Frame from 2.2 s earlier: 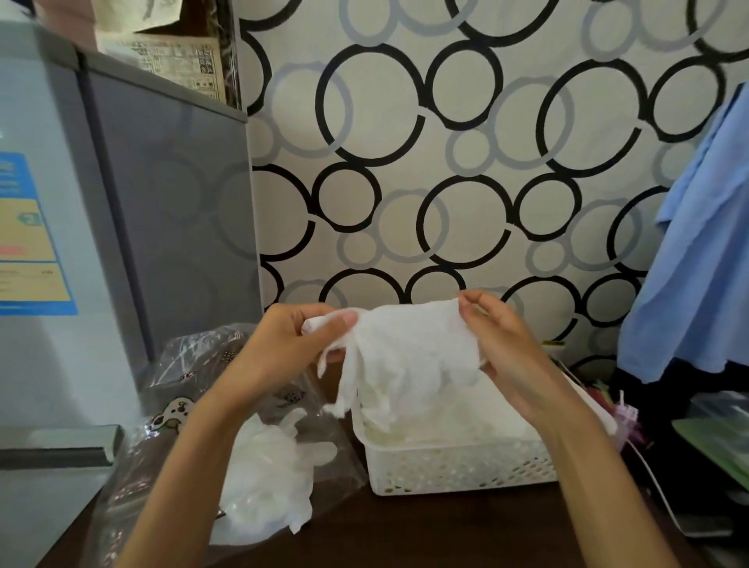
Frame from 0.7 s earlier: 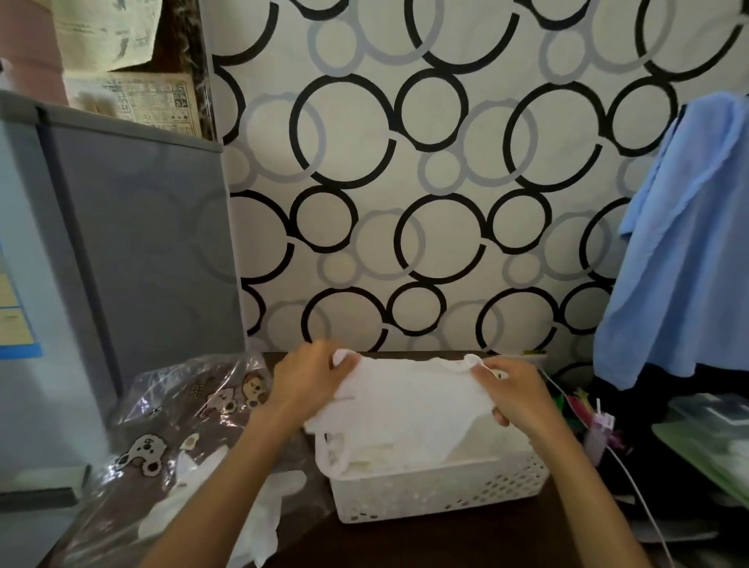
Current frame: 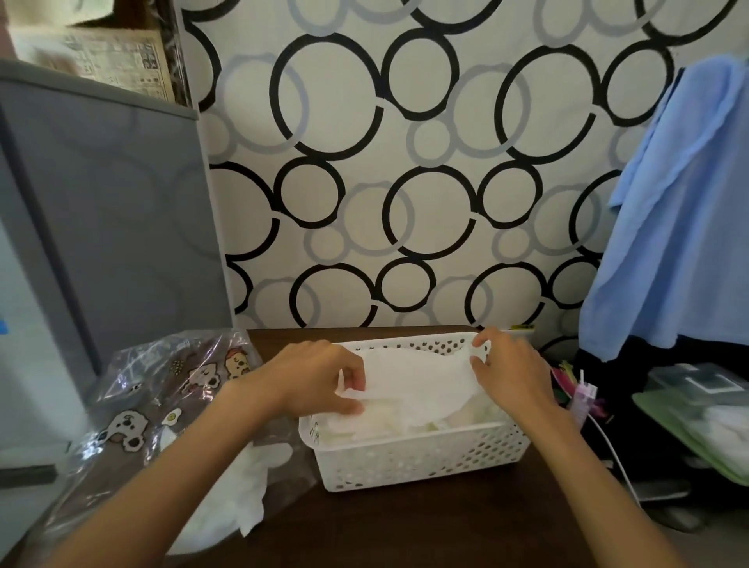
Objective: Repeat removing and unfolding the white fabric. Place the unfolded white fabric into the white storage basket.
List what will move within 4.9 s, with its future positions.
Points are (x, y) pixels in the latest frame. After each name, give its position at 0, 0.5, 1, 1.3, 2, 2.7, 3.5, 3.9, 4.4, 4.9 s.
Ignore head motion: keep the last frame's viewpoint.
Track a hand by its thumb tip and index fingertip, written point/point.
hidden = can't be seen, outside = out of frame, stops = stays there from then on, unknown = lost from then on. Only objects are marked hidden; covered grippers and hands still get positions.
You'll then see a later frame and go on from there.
white fabric glove: (415, 382) (395, 387) (384, 392) stops
white fabric glove: hidden hidden hidden hidden hidden hidden (242, 425) (240, 420) (240, 408) (263, 372)
clear plastic bag with cartoon prints: (170, 422) (170, 422) (170, 422) (170, 422) (192, 386) (193, 399) (195, 388) (209, 378) (204, 369) (206, 379)
left hand: (371, 404)/(367, 387) (372, 387)/(380, 347) (370, 383)/(355, 346) (208, 456)/(213, 422) (191, 382)/(185, 398) (198, 390)/(200, 411) (237, 404)/(240, 385) (215, 399)/(235, 383) (220, 402)/(226, 384) (232, 430)/(237, 400)
right hand: (472, 345)/(475, 332) (426, 393)/(416, 355) (436, 396)/(427, 357) (393, 350)/(381, 328) (233, 423)/(227, 384) (232, 418)/(246, 448) (267, 395)/(257, 387) (262, 387)/(260, 387) (239, 388)/(243, 389) (292, 324)/(286, 325)

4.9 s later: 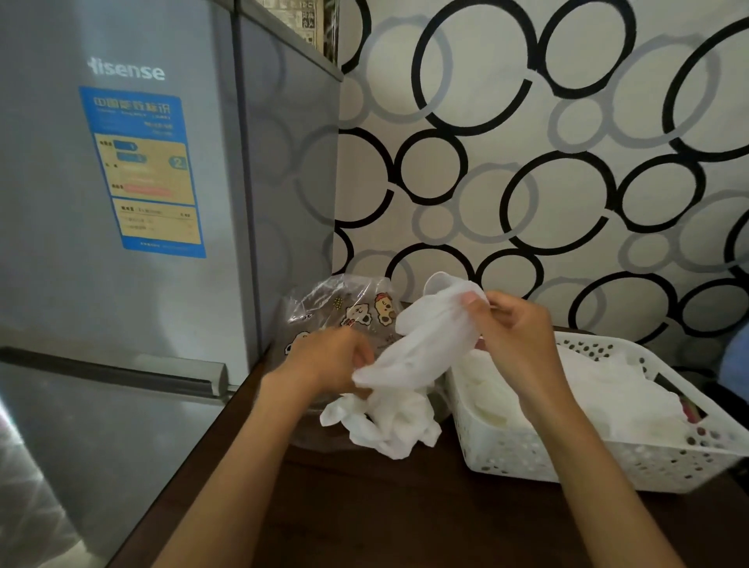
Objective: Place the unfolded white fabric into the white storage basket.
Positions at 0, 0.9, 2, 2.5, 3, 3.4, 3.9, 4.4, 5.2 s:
white fabric glove: (427, 336) (418, 376) (497, 339) (612, 314) (551, 305) (548, 373) (545, 379) (540, 384) (540, 384)
clear plastic bag with cartoon prints: (339, 334) (320, 342) (320, 342) (320, 342) (320, 342) (320, 342) (320, 342) (320, 342) (362, 334)
left hand: (374, 387)/(375, 359) (422, 297)/(417, 327) (470, 293)/(478, 311) (558, 263)/(578, 292) (502, 224)/(508, 241) (517, 306)/(501, 301) (542, 381)/(518, 336) (502, 378)/(498, 367) (341, 352)/(343, 363)
right hand: (468, 293)/(455, 294) (423, 338)/(429, 292) (564, 322)/(556, 282) (737, 232)/(707, 268) (647, 253)/(622, 293) (637, 322)/(633, 355) (561, 389)/(561, 343) (597, 396)/(590, 380) (390, 404)/(386, 379)

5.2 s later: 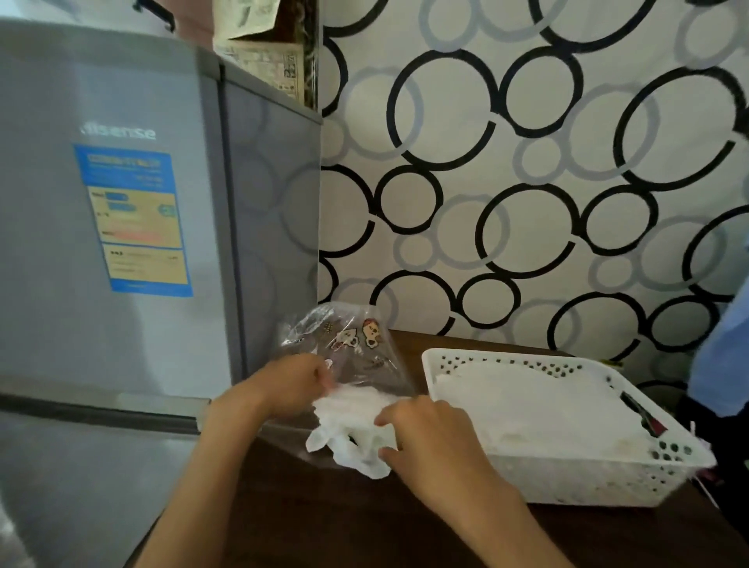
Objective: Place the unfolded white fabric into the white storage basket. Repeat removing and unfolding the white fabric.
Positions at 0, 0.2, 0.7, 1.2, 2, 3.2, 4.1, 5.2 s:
white fabric glove: hidden hidden (301, 366) (306, 352) (322, 348) (368, 309) (354, 361) (428, 389)
clear plastic bag with cartoon prints: (345, 363) (335, 362) (317, 367) (309, 379) (292, 373) (315, 364) (322, 380) (322, 380)
left hand: (324, 383)/(326, 394) (330, 345)/(329, 345) (327, 333)/(328, 338) (325, 348)/(331, 342) (307, 340)/(331, 349) (350, 365)/(359, 339) (380, 313)/(401, 315) (412, 362)/(406, 362)
right hand: (370, 433)/(367, 408) (375, 403)/(370, 379) (355, 333)/(365, 336) (372, 301)/(390, 317) (394, 305)/(380, 320) (431, 230)/(416, 239) (423, 273)/(391, 277) (461, 334)/(456, 355)

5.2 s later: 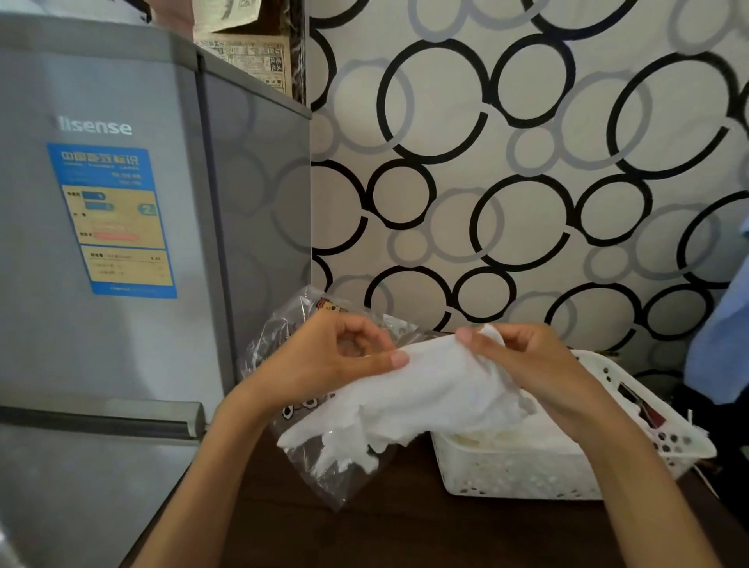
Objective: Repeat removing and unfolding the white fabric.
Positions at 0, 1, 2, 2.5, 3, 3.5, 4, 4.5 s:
white fabric glove: (415, 392) (556, 310) (548, 391) (547, 400) (539, 402) stops
clear plastic bag with cartoon prints: (316, 404) (316, 404) (316, 404) (316, 404) (327, 360) (330, 344) (324, 344) (315, 363)
left hand: (405, 360)/(399, 359) (440, 278)/(461, 300) (492, 327)/(477, 313) (516, 430)/(495, 368) (398, 426)/(370, 380) (297, 337)/(307, 331) (299, 332)/(331, 321) (316, 390)/(342, 334)
right hand: (456, 330)/(451, 351) (603, 215)/(586, 226) (593, 336)/(590, 345) (535, 423)/(540, 370) (523, 379)/(515, 364) (389, 362)/(379, 349) (365, 356)/(356, 354) (327, 355)/(355, 351)

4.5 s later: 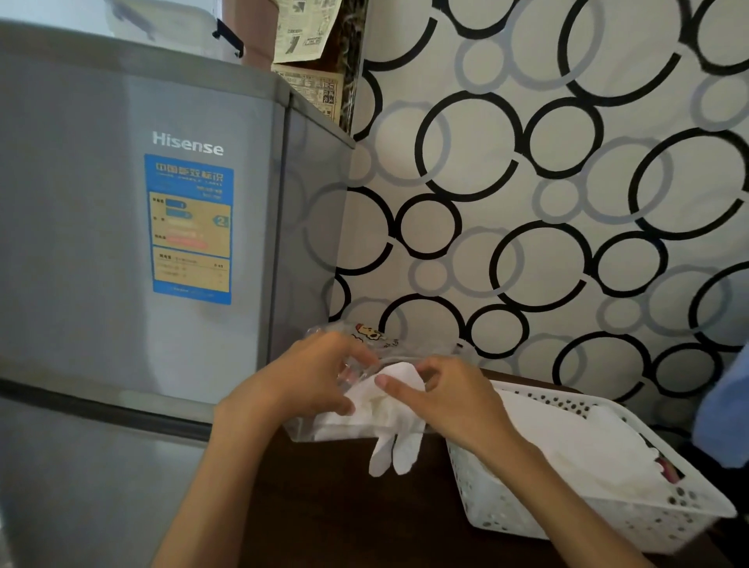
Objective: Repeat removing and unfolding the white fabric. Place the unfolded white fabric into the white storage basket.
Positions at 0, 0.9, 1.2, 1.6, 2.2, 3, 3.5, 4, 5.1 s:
white fabric glove: (392, 410) (398, 410) (383, 413) (406, 396) (432, 348) (415, 395) (442, 441) (464, 406) (555, 365)
clear plastic bag with cartoon prints: (357, 381) (359, 384) (361, 381) (343, 385) (336, 392) (341, 408) stops
left hand: (359, 407)/(385, 356) (355, 414)/(384, 357) (361, 419)/(388, 361) (356, 421)/(387, 371) (361, 439)/(392, 408) (411, 350)/(421, 356) (457, 366)/(471, 387) (440, 373)/(445, 390) (498, 286)/(488, 305)
right hand: (375, 374)/(395, 373) (421, 395)/(404, 389) (374, 399)/(409, 414) (407, 338)/(399, 332) (451, 274)/(450, 265) (450, 317)/(438, 313) (464, 382)/(433, 390) (507, 355)/(498, 339) (614, 321)/(603, 323)

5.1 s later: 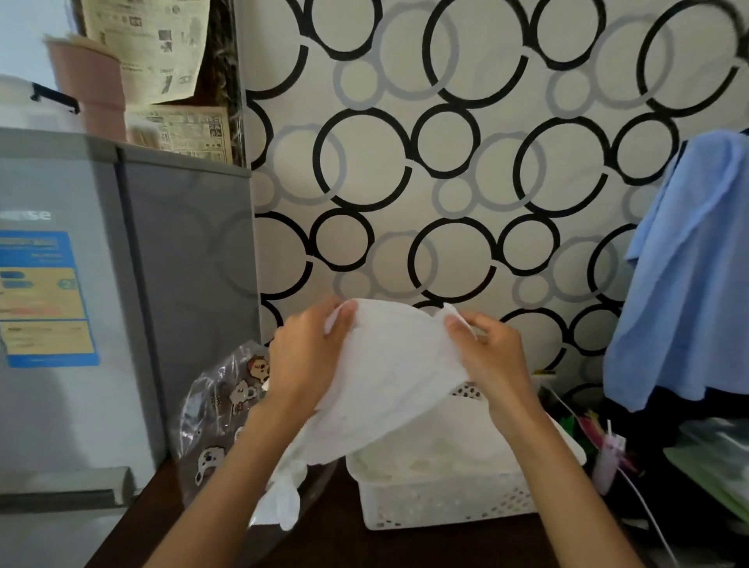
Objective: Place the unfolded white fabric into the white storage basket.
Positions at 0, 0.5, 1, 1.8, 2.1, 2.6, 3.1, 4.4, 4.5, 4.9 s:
white fabric glove: (386, 369) (446, 419) (445, 419) (449, 428) (449, 444) (424, 442) stops
white fabric glove: (279, 492) (279, 492) (279, 492) (279, 492) (279, 492) (279, 492) (279, 492) (279, 492) (279, 492) (228, 467)
clear plastic bag with cartoon prints: (228, 427) (228, 427) (228, 427) (228, 427) (228, 427) (250, 451) (247, 444) stops
left hand: (348, 300)/(348, 318) (434, 370)/(414, 370) (388, 432)/(389, 415) (437, 468)/(417, 390) (425, 476)/(421, 404) (348, 430)/(326, 398) (286, 405)/(283, 414) (289, 391)/(287, 394) (280, 380)/(278, 387) (260, 384)/(257, 389)
right hand: (452, 314)/(441, 318) (506, 374)/(500, 374) (509, 409)/(503, 381) (459, 453)/(463, 396) (460, 474)/(466, 413) (438, 424)/(434, 393) (421, 440)/(393, 430) (289, 416)/(295, 401) (260, 437)/(282, 388) (255, 463)/(261, 436)

